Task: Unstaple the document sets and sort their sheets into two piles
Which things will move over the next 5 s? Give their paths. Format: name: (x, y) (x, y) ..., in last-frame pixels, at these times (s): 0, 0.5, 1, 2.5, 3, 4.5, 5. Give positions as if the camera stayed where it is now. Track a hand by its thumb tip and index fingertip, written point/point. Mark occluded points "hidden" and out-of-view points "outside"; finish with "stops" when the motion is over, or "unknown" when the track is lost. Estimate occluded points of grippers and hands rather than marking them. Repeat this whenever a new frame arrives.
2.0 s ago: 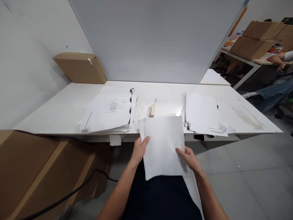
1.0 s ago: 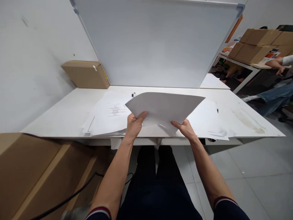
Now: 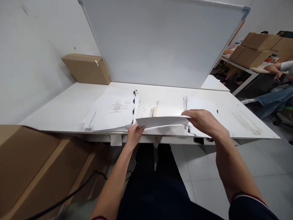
blank white paper set: (163, 122) (176, 105) (168, 155) (209, 117) (207, 118) stops
paper set with text and round stamp: (114, 109) (114, 109) (114, 109) (114, 109) (114, 109) (163, 151) (163, 147)
left hand: (145, 128)/(144, 128) (139, 116)/(139, 113) (146, 119)/(148, 114) (150, 123)/(154, 117) (132, 127)/(128, 122) (143, 141)/(147, 142) (145, 141)/(148, 141)
right hand: (188, 117)/(181, 119) (200, 121)/(200, 128) (181, 158)/(177, 159) (214, 127)/(215, 128) (225, 123)/(233, 118) (177, 152)/(173, 150) (179, 147)/(175, 147)

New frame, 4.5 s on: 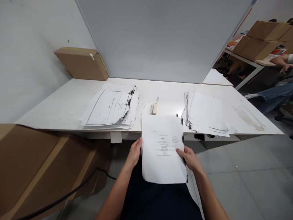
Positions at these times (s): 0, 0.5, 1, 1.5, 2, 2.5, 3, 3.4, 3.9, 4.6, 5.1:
paper set with text and round stamp: (163, 149) (163, 145) (166, 117) (162, 101) (160, 98) (162, 114) (162, 116) (176, 125) (169, 152) (170, 146) (191, 130)
left hand: (142, 139)/(147, 139) (144, 138)/(148, 138) (144, 125)/(145, 123) (144, 111)/(144, 107) (141, 113)/(131, 104) (147, 119)/(142, 112) (145, 118)/(144, 116) (141, 110)/(141, 108) (145, 116)/(148, 112) (145, 120)/(153, 112) (146, 119)/(151, 110)
right hand: (177, 149)/(174, 147) (180, 144)/(175, 144) (182, 129)/(181, 124) (176, 114)/(174, 109) (187, 109)/(183, 109) (183, 107)/(182, 112) (183, 108)/(184, 112) (194, 127)/(192, 132) (182, 152)/(180, 152) (182, 149)/(180, 149) (202, 137)/(201, 137)

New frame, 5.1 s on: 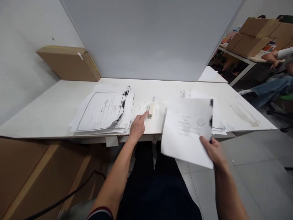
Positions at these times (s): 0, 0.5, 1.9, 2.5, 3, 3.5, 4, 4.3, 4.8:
paper set with text and round stamp: (189, 130) (203, 111) stops
bordered certificate set with black edge marks: (102, 111) (102, 111) (155, 140) (162, 147) (159, 143) (128, 152) (150, 158) (154, 144) (156, 153)
left hand: (142, 121)/(147, 111) (145, 121)/(148, 116) (153, 161)/(150, 158) (138, 142)/(142, 140) (133, 142)/(135, 140) (109, 143)/(119, 139) (133, 143)/(137, 143) (134, 139)/(135, 139) (141, 144)/(138, 142)
right hand: (200, 137)/(199, 136) (216, 112)/(222, 112) (168, 145)/(167, 144) (180, 146)/(175, 144) (182, 142)/(179, 140) (189, 142)/(187, 137) (174, 147)/(169, 144) (172, 150)/(169, 147) (173, 146)/(168, 143)

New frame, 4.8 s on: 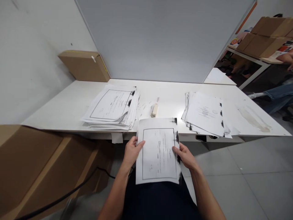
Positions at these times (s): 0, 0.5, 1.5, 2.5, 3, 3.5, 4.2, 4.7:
bordered certificate set with black edge marks: (158, 151) (166, 102) (160, 100) (174, 129) (167, 156) (170, 149) (203, 120) (202, 110)
left hand: (144, 142)/(142, 139) (137, 108)/(129, 95) (138, 114)/(133, 109) (140, 114)/(139, 114) (146, 117)/(146, 112) (146, 120)/(152, 111) (148, 123)/(150, 116) (118, 121)/(116, 117)
right hand: (175, 145)/(170, 142) (186, 109)/(186, 104) (189, 110)/(186, 109) (190, 127)/(198, 132) (181, 155)/(178, 154) (184, 152)/(182, 154) (213, 130)/(212, 131) (227, 125)/(235, 120)

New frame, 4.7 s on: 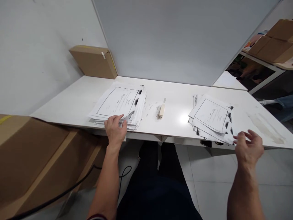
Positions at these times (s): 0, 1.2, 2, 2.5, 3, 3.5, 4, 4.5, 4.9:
second bordered certificate set with black edge marks: (118, 102) (164, 160) (151, 158) (155, 153) (134, 168) (156, 152) (158, 141) (171, 98) (168, 110)
left hand: (125, 119)/(122, 115) (145, 141)/(148, 142) (137, 142)/(143, 141) (127, 141)/(132, 139) unknown
right hand: (239, 132)/(248, 129) (183, 154)/(179, 157) (176, 145)/(174, 143) (184, 144)/(184, 147) (189, 144)/(186, 142) (176, 141)/(173, 139) (173, 144)/(171, 142) (191, 112)/(190, 107) (181, 116)/(181, 112)

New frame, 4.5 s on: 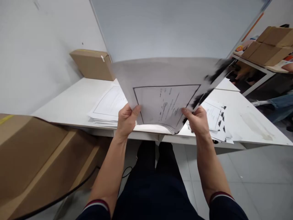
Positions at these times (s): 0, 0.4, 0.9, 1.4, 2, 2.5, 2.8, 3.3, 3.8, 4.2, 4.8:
second bordered certificate set with black edge marks: (166, 98) (163, 109) (161, 107) (164, 120) (170, 123) (171, 150) (172, 148) (172, 146) (190, 131) (206, 117) (206, 117)
faintly printed bordered certificate set: (109, 105) (109, 105) (109, 105) (109, 105) (109, 105) (109, 105) (109, 105) (109, 105) (109, 105) (109, 105) (137, 118)
left hand: (140, 108)/(141, 101) (144, 112)/(144, 108) (139, 114)/(129, 104) (147, 121)/(147, 123) (145, 118)/(143, 121) (150, 117)/(152, 113) (150, 119)/(154, 111) (148, 122)/(156, 114) (141, 123)/(142, 119) (124, 120)/(125, 118) (156, 144)/(160, 142)
right hand: (183, 110)/(183, 106) (175, 114)/(175, 111) (190, 110)/(187, 109) (186, 115)/(185, 119) (192, 125)/(197, 130) (186, 154)/(183, 152) (186, 153)/(183, 150) (188, 152)/(185, 149) unknown

